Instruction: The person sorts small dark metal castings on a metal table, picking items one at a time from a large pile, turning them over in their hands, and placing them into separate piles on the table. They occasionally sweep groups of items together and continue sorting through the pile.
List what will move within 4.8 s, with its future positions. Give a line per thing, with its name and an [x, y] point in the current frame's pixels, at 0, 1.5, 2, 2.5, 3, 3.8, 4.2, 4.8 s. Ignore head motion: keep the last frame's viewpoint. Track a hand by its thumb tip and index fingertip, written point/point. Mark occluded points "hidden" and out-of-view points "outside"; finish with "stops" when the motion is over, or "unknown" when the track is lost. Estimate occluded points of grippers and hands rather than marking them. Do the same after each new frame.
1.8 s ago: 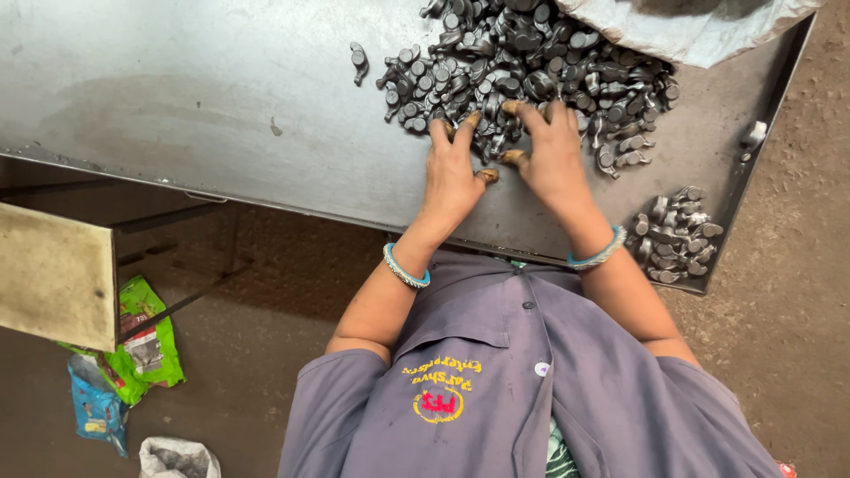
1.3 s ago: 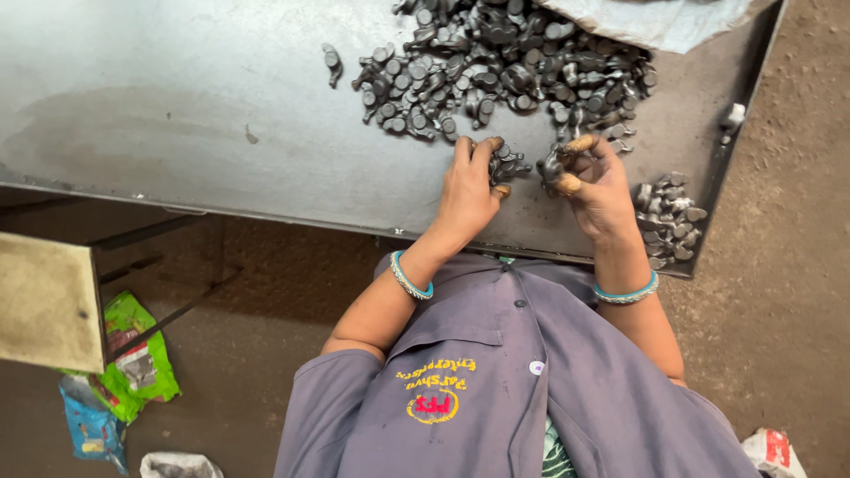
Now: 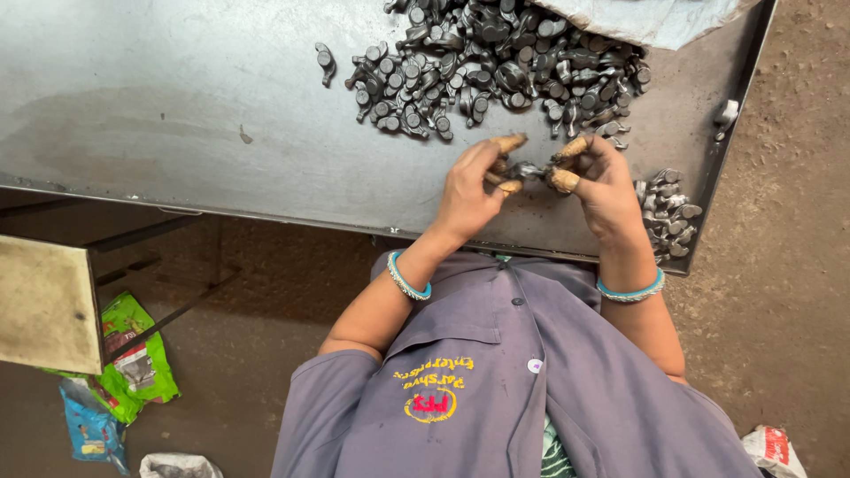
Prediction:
handful of dark metal castings: [558, 174] [544, 170] [554, 180] [537, 147] [534, 185] [533, 180] [552, 148] [542, 170]
cluster of dark metal castings: [398, 106] [427, 123] [460, 136] [464, 142] [462, 142] [456, 138] [461, 143] [464, 147]
left hand: [511, 184]/[512, 145] [445, 159]/[396, 95] [469, 178]/[425, 114] [466, 188]/[432, 127] [379, 87]/[291, 17] [458, 158]/[418, 113] [467, 185]/[416, 120] [475, 181]/[424, 123]
right hand: [554, 173]/[565, 152] [552, 179]/[565, 147] [567, 178]/[561, 158] [526, 160]/[538, 127] [513, 198]/[530, 174] [544, 185]/[546, 160] [553, 160]/[558, 128] [525, 180]/[538, 162]

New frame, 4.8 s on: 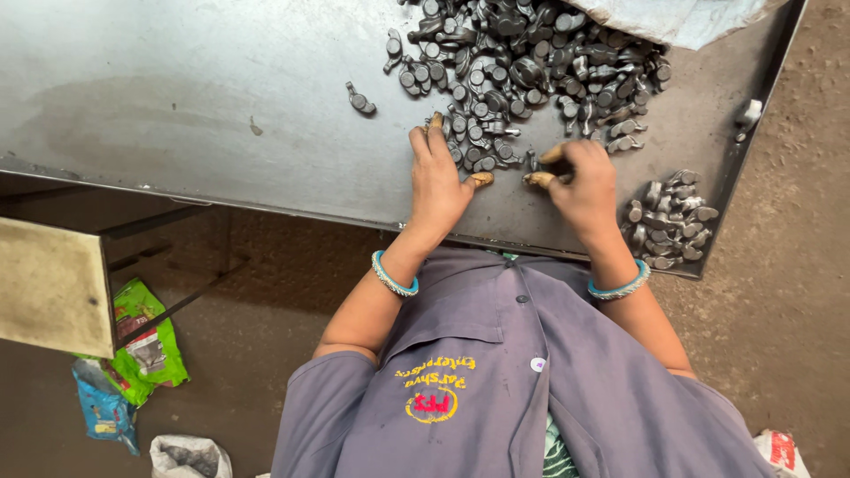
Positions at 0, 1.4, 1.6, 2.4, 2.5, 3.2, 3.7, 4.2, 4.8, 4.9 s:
handful of dark metal castings: [554, 167] [559, 140] [642, 181] hidden hidden [565, 178] [567, 178] [584, 162] [556, 169] [555, 178]
cluster of dark metal castings: [475, 142] [474, 141] [483, 138] [483, 138] [495, 129] [525, 182] [526, 196] [505, 165] hidden hidden
left hand: [485, 176]/[435, 117] [466, 172]/[437, 112] [466, 173]/[436, 115] [479, 159]/[442, 110] [485, 151]/[448, 102] [548, 200]/[539, 163] [539, 176]/[542, 168] [513, 171]/[510, 144] [500, 181]/[509, 139] [503, 180]/[509, 142]
right hand: [536, 177]/[550, 159] [541, 143]/[558, 134] [617, 177]/[637, 168] [570, 163]/[582, 141] [567, 172]/[574, 149] [590, 185]/[600, 153] [584, 182]/[588, 157] [574, 154]/[587, 129] [553, 185]/[558, 157] [559, 189]/[561, 159]

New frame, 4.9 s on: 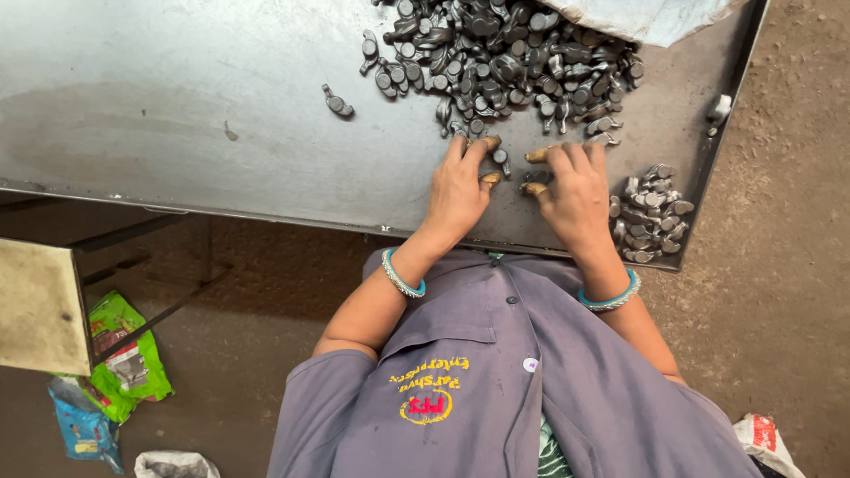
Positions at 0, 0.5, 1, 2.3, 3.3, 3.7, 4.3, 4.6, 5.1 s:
handful of dark metal castings: [537, 177] [551, 182] [602, 113] [609, 114] [560, 157] [544, 170] [546, 196] [531, 155] [536, 172]
left hand: [486, 180]/[489, 141] [499, 185]/[495, 164] [495, 193]/[486, 154] [488, 190]/[477, 144] [469, 178]/[470, 141] [516, 191]/[522, 166] [497, 172]/[500, 166] [467, 152]/[465, 137] [515, 190]/[508, 159]
right hand: [541, 187]/[541, 157] [556, 181]/[567, 160] [593, 117]/[612, 85] [614, 130]/[637, 91] [525, 186]/[509, 176] [556, 171]/[563, 153] [532, 193]/[537, 178] [525, 162]/[534, 132] [545, 173]/[552, 151]

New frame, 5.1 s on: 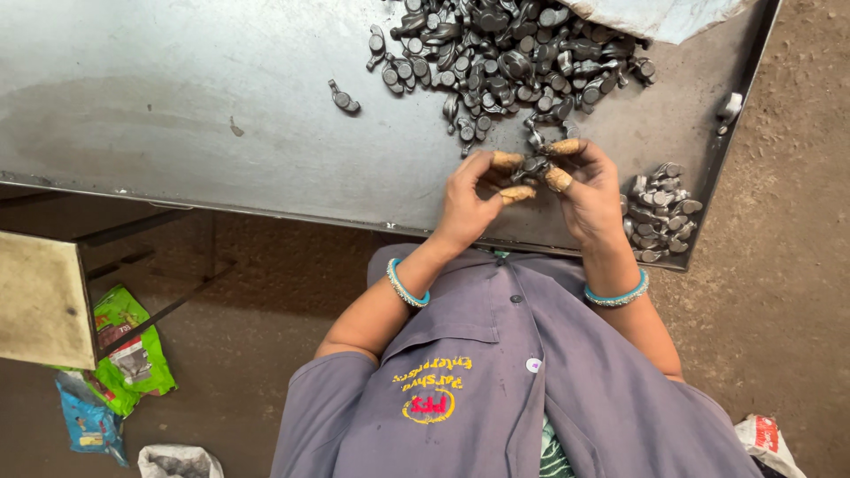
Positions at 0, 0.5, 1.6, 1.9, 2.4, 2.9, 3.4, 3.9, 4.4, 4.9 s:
handful of dark metal castings: [542, 170] [540, 190] [559, 169] [554, 183] [554, 121] [554, 158] [578, 179] [559, 163] [547, 179] [554, 173]
left hand: [521, 188]/[514, 157] [515, 172]/[518, 168] [466, 150]/[465, 132] [455, 149]/[452, 120] [454, 156]/[430, 108] [481, 167]/[462, 128] [480, 182]/[475, 144] [500, 190]/[494, 151] [511, 186]/[517, 166] [503, 189]/[514, 170]
right hand: [551, 171]/[559, 149] [545, 178]/[540, 169] [579, 165]/[570, 144] [564, 175]/[554, 161] [546, 135]/[558, 104] [572, 157]/[570, 137] [568, 185]/[570, 165] [544, 161]/[556, 147] [559, 166]/[554, 152] [555, 179]/[563, 159]

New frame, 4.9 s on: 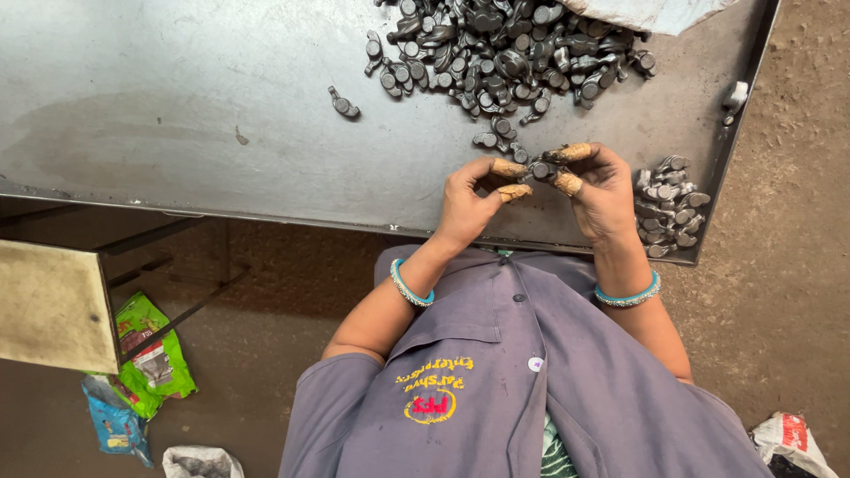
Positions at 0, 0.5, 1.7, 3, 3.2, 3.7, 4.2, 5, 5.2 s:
handful of dark metal castings: [558, 170] [554, 183] hidden hidden hidden [549, 147] [539, 169] [544, 164] [545, 163]
dark metal casting: [539, 169] [539, 176] [721, 143] stops
small group of dark metal castings: hidden hidden hidden hidden hidden [389, 66] [389, 66] [388, 67] [403, 88]
left hand: [507, 187]/[517, 168] [511, 186]/[518, 165] [478, 167]/[475, 128] [483, 177]/[475, 146] [467, 168]/[455, 132] [410, 130]/[387, 92] [371, 117]/[312, 47] [400, 117]/[354, 18] [419, 131]/[377, 42]
right hand: [560, 176]/[567, 156] [564, 172]/[558, 158] [519, 169]/[533, 141] [502, 137]/[515, 102] [497, 142]/[508, 116] [565, 134]/[554, 122] [524, 181]/[532, 169] [495, 124]/[496, 74] [504, 127]/[505, 84]

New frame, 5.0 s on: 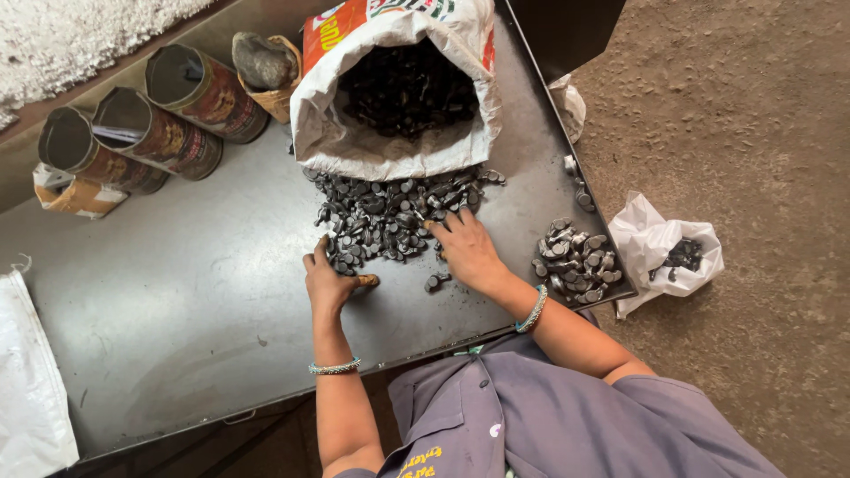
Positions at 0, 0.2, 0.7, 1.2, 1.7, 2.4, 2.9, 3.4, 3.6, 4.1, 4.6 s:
handful of dark metal castings: [493, 265] [494, 264] [497, 261] [507, 256] [512, 268] [474, 236] [493, 262] [509, 276] [474, 224] [481, 269] [507, 259]
small group of dark metal castings: [348, 252] [363, 260] [417, 267] [428, 267] [430, 267] [432, 266] [412, 266] [412, 266] [412, 266] [424, 270] [442, 276]
left hand: [379, 279]/[326, 232] [398, 282]/[345, 239] [449, 297]/[394, 252] [457, 297]/[402, 253] [449, 299]/[401, 254] [454, 296]/[403, 251] [476, 286]/[465, 266] [469, 295]/[446, 278] [448, 292]/[420, 274] [450, 299]/[420, 270] [471, 297]/[443, 272]
right hand: [447, 253]/[428, 222] [457, 251]/[440, 224] [502, 266]/[486, 248] [505, 267]/[506, 247] [517, 260]/[506, 256] [474, 247]/[465, 230] [503, 262]/[500, 242] [501, 275]/[502, 261] [477, 239]/[483, 218] [477, 280]/[475, 263] [499, 266]/[501, 254]

